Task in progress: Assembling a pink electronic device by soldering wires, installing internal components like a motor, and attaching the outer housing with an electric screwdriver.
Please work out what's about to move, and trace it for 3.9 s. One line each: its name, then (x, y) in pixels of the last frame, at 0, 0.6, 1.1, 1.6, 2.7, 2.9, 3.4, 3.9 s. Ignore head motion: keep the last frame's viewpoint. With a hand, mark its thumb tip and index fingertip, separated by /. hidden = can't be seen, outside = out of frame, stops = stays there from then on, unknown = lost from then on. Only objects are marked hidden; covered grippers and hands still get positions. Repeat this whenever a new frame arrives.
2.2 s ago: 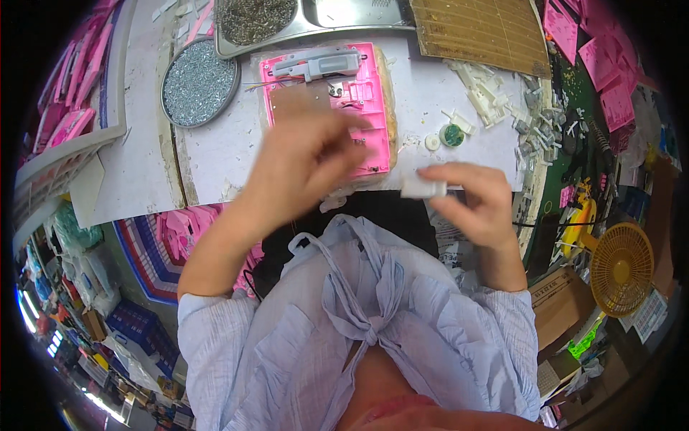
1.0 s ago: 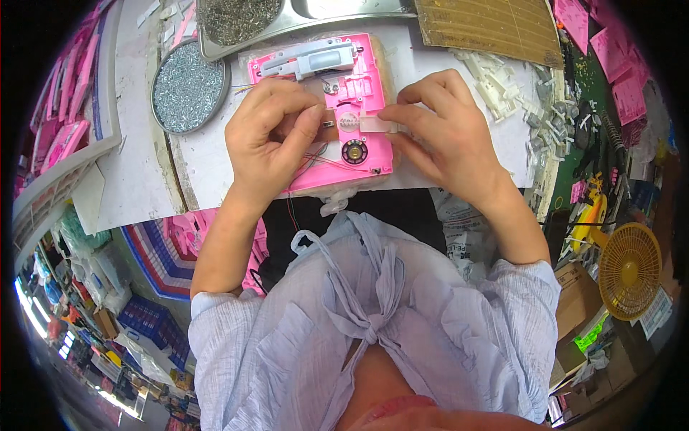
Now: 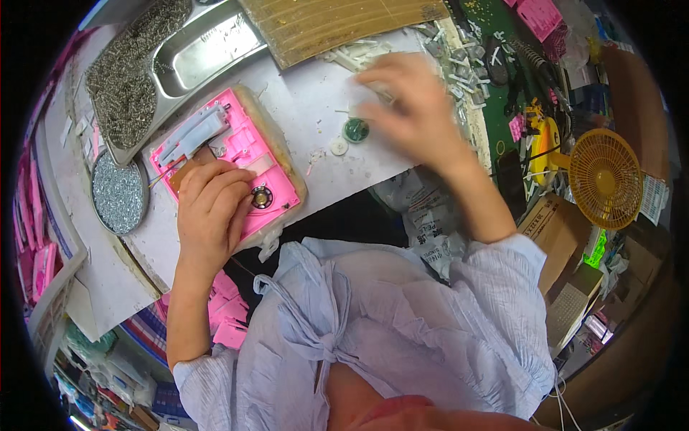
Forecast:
small grey plastic button part: hidden (315, 138) (378, 124) (381, 123) (366, 121) (365, 124) (289, 203) (284, 204)
left hand: (248, 196)/(245, 187) (307, 157)/(296, 131) (348, 49)/(343, 31) outside outside (303, 127)/(307, 116) (283, 226)/(270, 206) (283, 226)/(267, 208)
right hand: (364, 119)/(357, 93) (323, 156)/(318, 119) (378, 139)/(365, 111) (385, 140)/(371, 111) (370, 135)/(360, 113) (370, 131)/(357, 108) (299, 213)/(273, 181) (292, 210)/(270, 178)

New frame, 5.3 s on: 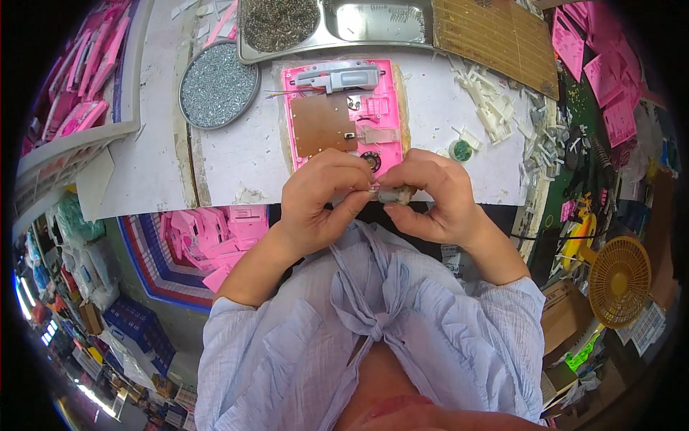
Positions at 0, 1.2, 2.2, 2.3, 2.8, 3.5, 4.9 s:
small grey plastic button part: (391, 194) (381, 106) (382, 105) (382, 105) hidden hidden (380, 105)
red and blue wire pair: (287, 93) (326, 111) (311, 104) (310, 104) (289, 110) hidden (322, 97)
thin yellow wire: hidden hidden hidden hidden (280, 96) (293, 100) (398, 98)
left hand: (369, 195)/(366, 184) (316, 143)/(314, 138) (294, 124)/(289, 119) (295, 124)/(289, 118) (288, 121)/(284, 113) (285, 122)/(280, 112) (309, 110)/(310, 102)
right hand: (383, 209)/(382, 182) (390, 116)/(387, 96) (390, 113)/(390, 95) (391, 112)/(391, 94) (309, 91)/(301, 83) (309, 96)/(305, 89) (392, 106)/(393, 97)

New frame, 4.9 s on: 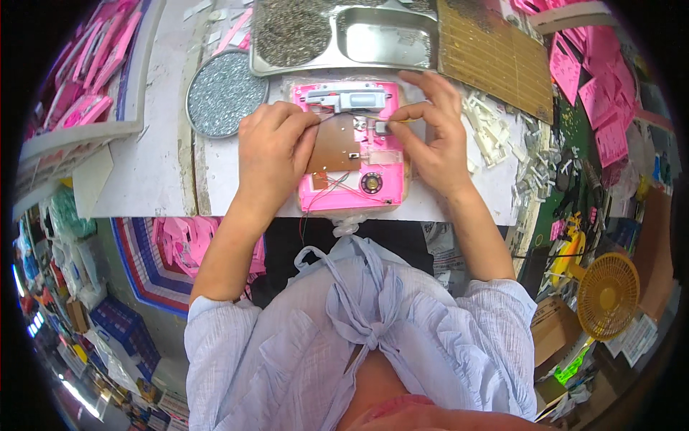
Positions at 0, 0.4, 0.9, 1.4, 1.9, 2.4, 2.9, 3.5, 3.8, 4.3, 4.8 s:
black soldering iron: (600, 185) (600, 185) (600, 185) (601, 222) (471, 175) (464, 173) (472, 173) (483, 175) (481, 175) (478, 174) (474, 165)
thin yellow wire: (401, 121) (389, 119) (379, 125) (380, 134) hidden hidden hidden hidden hidden (362, 134) (362, 134)
left hand: (313, 128)/(315, 120) (376, 126)/(378, 117) (374, 130)/(372, 126) (371, 138)/(368, 130) (370, 140)/(371, 130) (369, 140)/(372, 130) (370, 140)/(370, 132) (369, 142)/(368, 132) (364, 142)/(368, 130) (364, 144)/(377, 127) (369, 126)/(375, 111)
right hand: (394, 128)/(396, 120) (390, 128)/(398, 119) (582, 204)/(580, 201) (604, 244)/(603, 234) (445, 195)/(460, 176) (440, 192)/(454, 175) (449, 194)/(462, 175) (456, 195)/(474, 180) (453, 195)/(472, 180) (449, 195)/(469, 177) (447, 181)/(463, 165)

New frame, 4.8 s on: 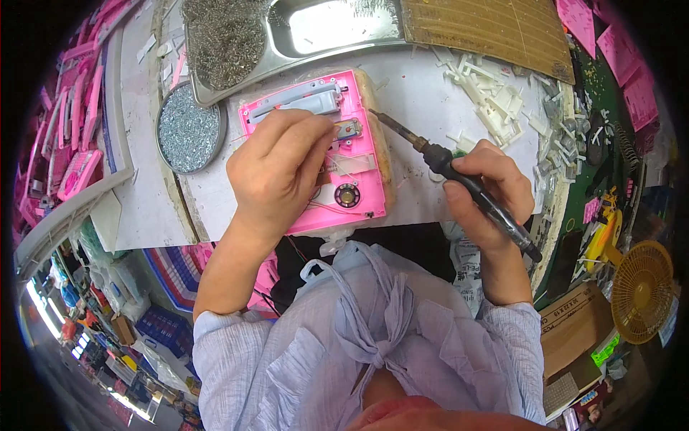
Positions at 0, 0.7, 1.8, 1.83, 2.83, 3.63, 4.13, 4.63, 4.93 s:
black soldering iron: (455, 175) (442, 174) (442, 180) (442, 179) (451, 171) (303, 90) (309, 92) (331, 142) (402, 137)
red and blue wire pair: hidden hidden hidden hidden (279, 138) (294, 120) (299, 119) (308, 123) (305, 121)
left hand: (331, 131)/(330, 114) (338, 138)/(337, 128) (335, 138)/(339, 127) (335, 138)/(339, 127) (264, 156)/(256, 145) (299, 128)/(299, 119) (300, 128)/(303, 119) (301, 135)/(292, 132) (296, 130)/(288, 131)
right hand: (439, 183)/(457, 161) (428, 184)/(444, 162) (428, 187)/(446, 167) (428, 187)/(446, 168) (440, 181)/(457, 158) (300, 116)/(289, 64) (307, 116)/(290, 72) (335, 152)/(318, 129) (384, 147)/(407, 116)

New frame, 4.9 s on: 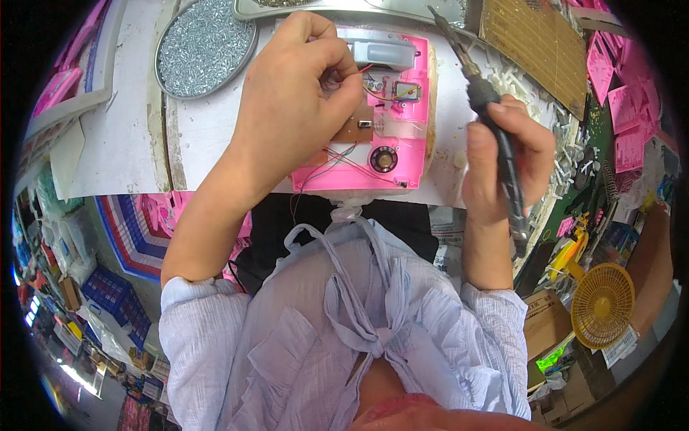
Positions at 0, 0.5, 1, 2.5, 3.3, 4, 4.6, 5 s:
black soldering iron: (491, 119) (453, 152) (448, 153) (450, 143) (450, 138) (462, 150) (467, 152) (509, 165)
red and blue wire pair: (365, 69) (365, 68) (362, 67) (345, 70) (346, 71) (345, 72) (347, 72) (340, 73)
left hand: (350, 75)/(341, 73) (350, 76)/(340, 75) (351, 74)/(342, 72) (351, 72)/(341, 66) (348, 72)/(343, 66) (348, 71)/(343, 66) (352, 75)/(341, 66) (383, 138)/(396, 120)
right hand: (455, 121)/(495, 102) (430, 153)/(459, 137) (422, 147)/(440, 137) (433, 140)/(445, 126) (432, 135)/(448, 121) (445, 148)/(464, 133) (448, 152)/(467, 133) (491, 160)/(513, 149)

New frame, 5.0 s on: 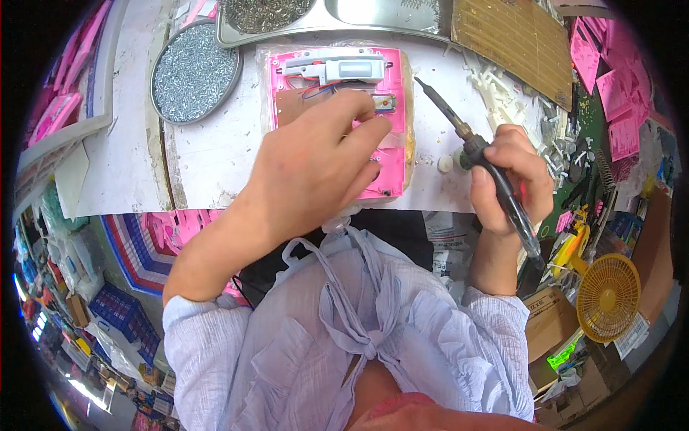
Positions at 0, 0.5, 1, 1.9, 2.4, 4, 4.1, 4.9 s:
black soldering iron: (488, 164) (425, 113) (417, 124) (448, 201) (459, 200) (543, 224) (557, 226) hidden
left hand: (364, 149)/(373, 131) (361, 128)/(360, 120) (360, 130)/(362, 121) (351, 153)/(358, 144) (352, 153)/(359, 145) (353, 158)/(353, 149) (350, 157)/(352, 148) (311, 158)/(320, 138)
right hand: (469, 161)/(489, 148) (398, 135)/(414, 89) (403, 135)/(411, 97) (428, 204)/(432, 186) (443, 201)/(446, 177) (542, 221)/(554, 203) (556, 220)/(568, 205) (523, 195)/(537, 183)

